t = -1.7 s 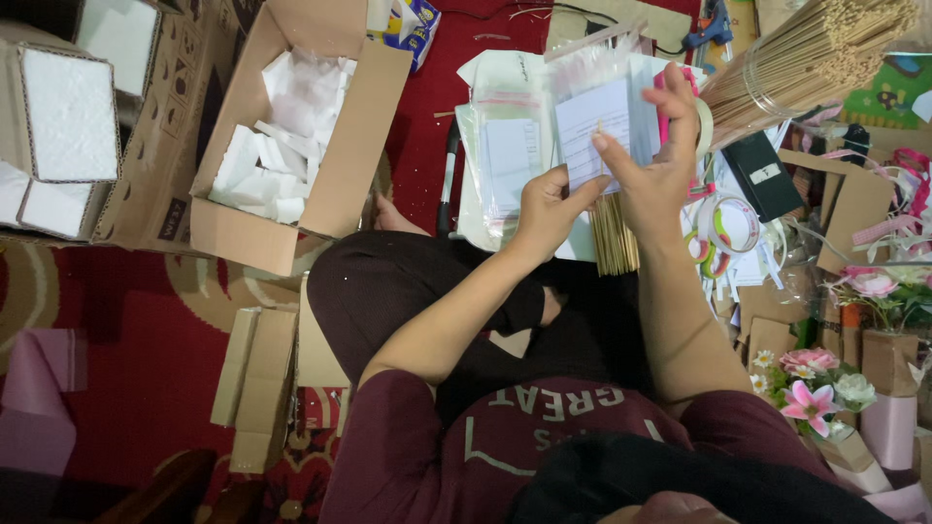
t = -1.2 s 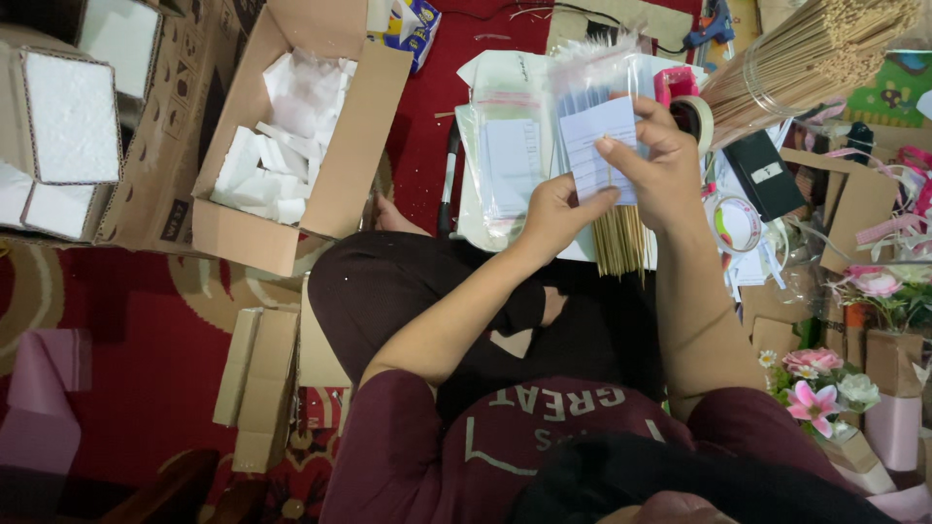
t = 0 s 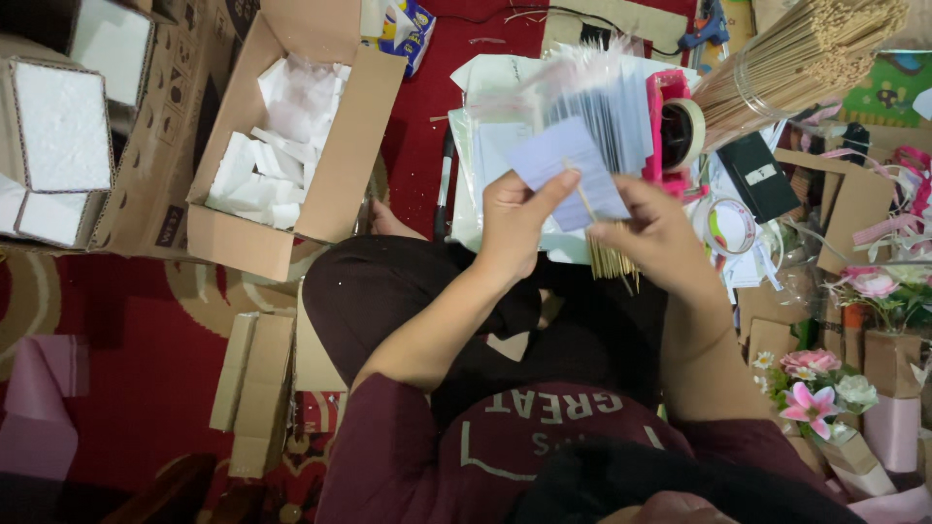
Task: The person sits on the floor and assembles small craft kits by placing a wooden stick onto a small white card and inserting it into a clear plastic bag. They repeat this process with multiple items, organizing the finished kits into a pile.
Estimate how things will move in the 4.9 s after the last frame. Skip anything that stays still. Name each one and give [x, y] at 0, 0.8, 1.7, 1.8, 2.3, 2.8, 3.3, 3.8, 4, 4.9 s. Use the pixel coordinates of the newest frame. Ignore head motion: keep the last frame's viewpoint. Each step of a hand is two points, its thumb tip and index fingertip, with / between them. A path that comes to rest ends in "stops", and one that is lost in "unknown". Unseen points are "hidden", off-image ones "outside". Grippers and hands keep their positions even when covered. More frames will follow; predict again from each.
bagged white card with wooden stick: [568, 175] [598, 183] [653, 210] [653, 211] [653, 212] [652, 208] [649, 210] [574, 133] [571, 129] [567, 129]
left hand: [575, 175]/[568, 160] [594, 170]/[587, 174] [660, 199]/[673, 192] [663, 202]/[676, 194] [660, 202]/[674, 198] [662, 194]/[671, 188] [663, 199]/[667, 196] [578, 146]/[570, 124] [575, 144]/[569, 124] [579, 151]/[576, 128]
right hand: [585, 234]/[588, 186] [744, 169]/[743, 164] [700, 165]/[703, 171] [700, 166]/[698, 161] [707, 178]/[724, 199] [703, 190]/[703, 193] [695, 192]/[695, 199] [693, 191]/[682, 183] [650, 184]/[641, 177] [624, 167]/[602, 159]

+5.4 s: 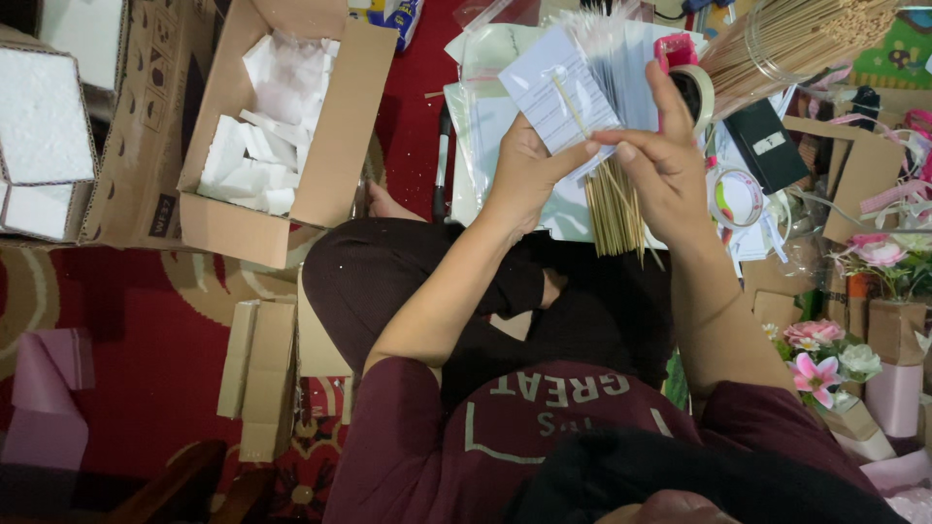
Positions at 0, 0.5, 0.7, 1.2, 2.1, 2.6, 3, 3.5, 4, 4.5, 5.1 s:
bagged white card with wooden stick: [562, 99] [575, 108] [590, 114] [622, 130] [621, 126] [637, 145] [637, 158] [579, 103] [755, 61] [703, 58] [637, 74]
left hand: [596, 144]/[575, 103] [600, 157]/[585, 105] [611, 166]/[601, 119] [620, 181]/[602, 100] [630, 177]/[615, 133] [637, 197]/[631, 149] [636, 208]/[630, 173] [605, 149]/[590, 138] [604, 97]/[686, 42] [638, 68]/[647, 60] [593, 77]/[635, 73]
right hand: [622, 144]/[600, 133] [646, 142]/[657, 100] [618, 163]/[626, 138] [617, 167]/[617, 173] [620, 192]/[635, 161] [628, 176]/[640, 167] [640, 132]/[648, 136] [611, 212]/[619, 201] [721, 191]/[733, 174] [689, 188]/[696, 169] [665, 182]/[665, 162]

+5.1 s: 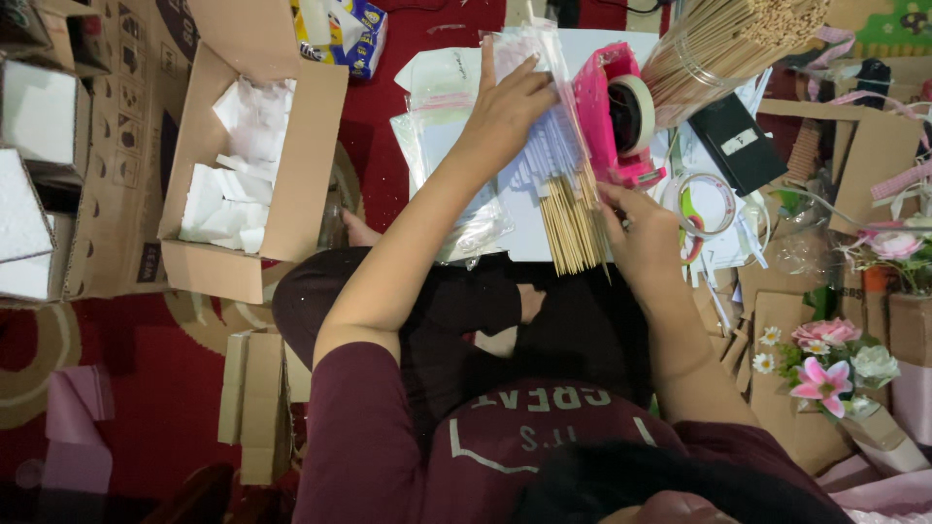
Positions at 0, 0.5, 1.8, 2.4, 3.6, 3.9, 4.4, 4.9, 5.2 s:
white card in clear bag: [440, 143] [440, 143] [434, 163] [434, 150] [454, 144] [424, 147] [467, 164] [501, 159] [507, 165]
wooden stick: hidden hidden hidden hidden [469, 218] [458, 192] [499, 203] [527, 207] [527, 209]
left hand: [519, 105]/[558, 99] [516, 114]/[552, 87] [409, 144]/[419, 153] [424, 150]/[415, 137] [450, 166]/[439, 135] [435, 162]/[403, 183] [468, 178]/[441, 167] [515, 198]/[505, 204] [519, 200]/[510, 201]
right hand: [602, 207]/[601, 186] [596, 207]/[595, 188] [748, 38]/[743, 71] [764, 33]/[768, 42] [431, 135]/[447, 142] [449, 162]/[475, 109] [514, 208]/[513, 207] [530, 214]/[529, 213] [535, 217]/[533, 218]

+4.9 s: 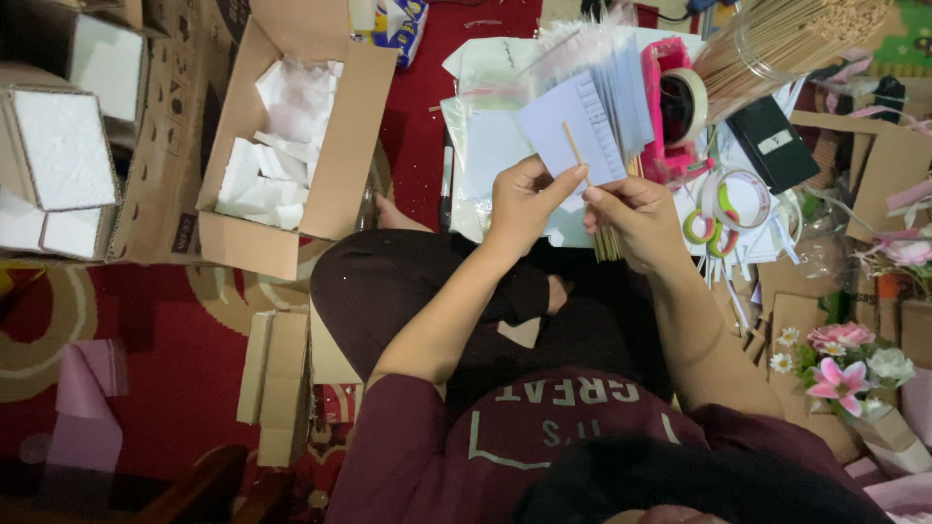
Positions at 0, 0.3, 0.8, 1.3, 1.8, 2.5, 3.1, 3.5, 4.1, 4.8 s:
white card in clear bag: [572, 134] [577, 140] [614, 161] [658, 158] [656, 156] [660, 163] [579, 126] [560, 113] [543, 108] [551, 117]
wooden stick: [591, 183] [592, 185] [627, 209] [661, 207] [658, 204] [658, 211] [578, 183] [572, 171] [569, 164] [571, 172]
left hand: [585, 171]/[573, 178] [589, 173]/[578, 175] [628, 190]/[619, 185] [661, 191]/[662, 180] [658, 189]/[662, 172] [658, 198]/[659, 188] [578, 163]/[581, 155] [565, 149]/[566, 138] stops
right hand: [590, 192]/[588, 191] [596, 194]/[593, 196] [706, 152]/[715, 150] [700, 144]/[696, 148] [702, 152]/[709, 160] [701, 175]/[705, 185] [695, 173]/[703, 179] [682, 189]/[689, 186] [583, 210]/[613, 190] [646, 167]/[653, 160]

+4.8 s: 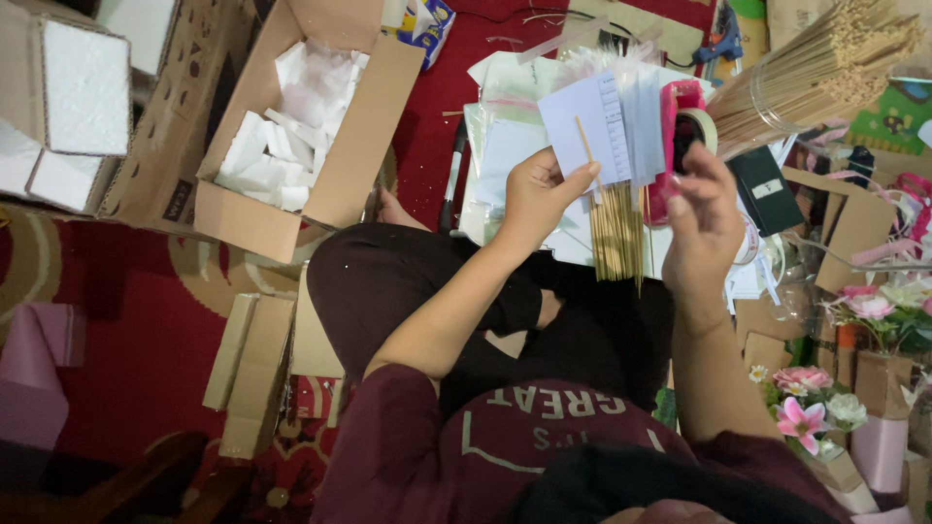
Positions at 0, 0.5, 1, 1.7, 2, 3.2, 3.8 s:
white card in clear bag: [585, 134] [580, 135] [579, 131] [585, 128] [583, 126] [587, 129] [603, 148]
wooden stick: [597, 189] [602, 181] [600, 184] [612, 198] [609, 199] [609, 201] [611, 210]
left hand: [596, 167]/[589, 157] [606, 168]/[598, 160] [597, 164]/[589, 157] [600, 170]/[598, 158] [598, 170]/[596, 162] [601, 175]/[599, 173] [609, 188]/[608, 166]
right hand: [672, 194]/[679, 188] [629, 165]/[635, 151] [632, 177]/[635, 167] [600, 139]/[597, 131] [594, 132]/[590, 122] [593, 142]/[590, 129] [670, 137]/[663, 88]

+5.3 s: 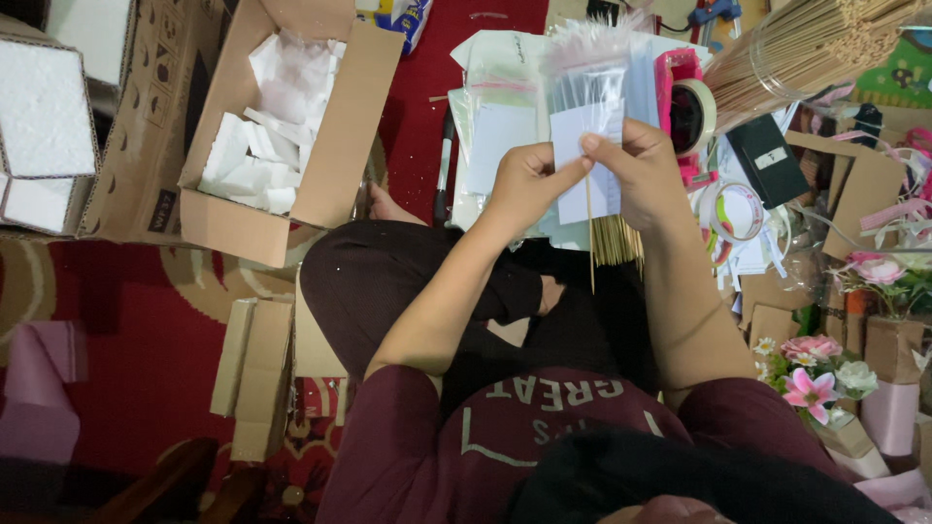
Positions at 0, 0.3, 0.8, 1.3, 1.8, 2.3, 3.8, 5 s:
white card in clear bag: [587, 160] [558, 126] [603, 157] [666, 200] [663, 202] [661, 200] [547, 103] [553, 112]
wooden stick: [590, 215] [585, 175] [626, 202] [670, 245] [664, 243] [659, 240] [584, 148] [578, 161]
left hand: [578, 163]/[572, 173] [559, 126]/[557, 143] [614, 164]/[605, 163] [674, 208]/[679, 198] [673, 209]/[680, 197] [670, 207]/[676, 195] [555, 125]/[554, 111] [580, 166]/[566, 124]
right hand: [581, 140]/[585, 141] [580, 193]/[589, 161] [745, 150]/[753, 151] [709, 154]/[708, 156] [716, 152]/[714, 159] [706, 186]/[720, 196] [642, 144]/[593, 148] [617, 153]/[621, 90]

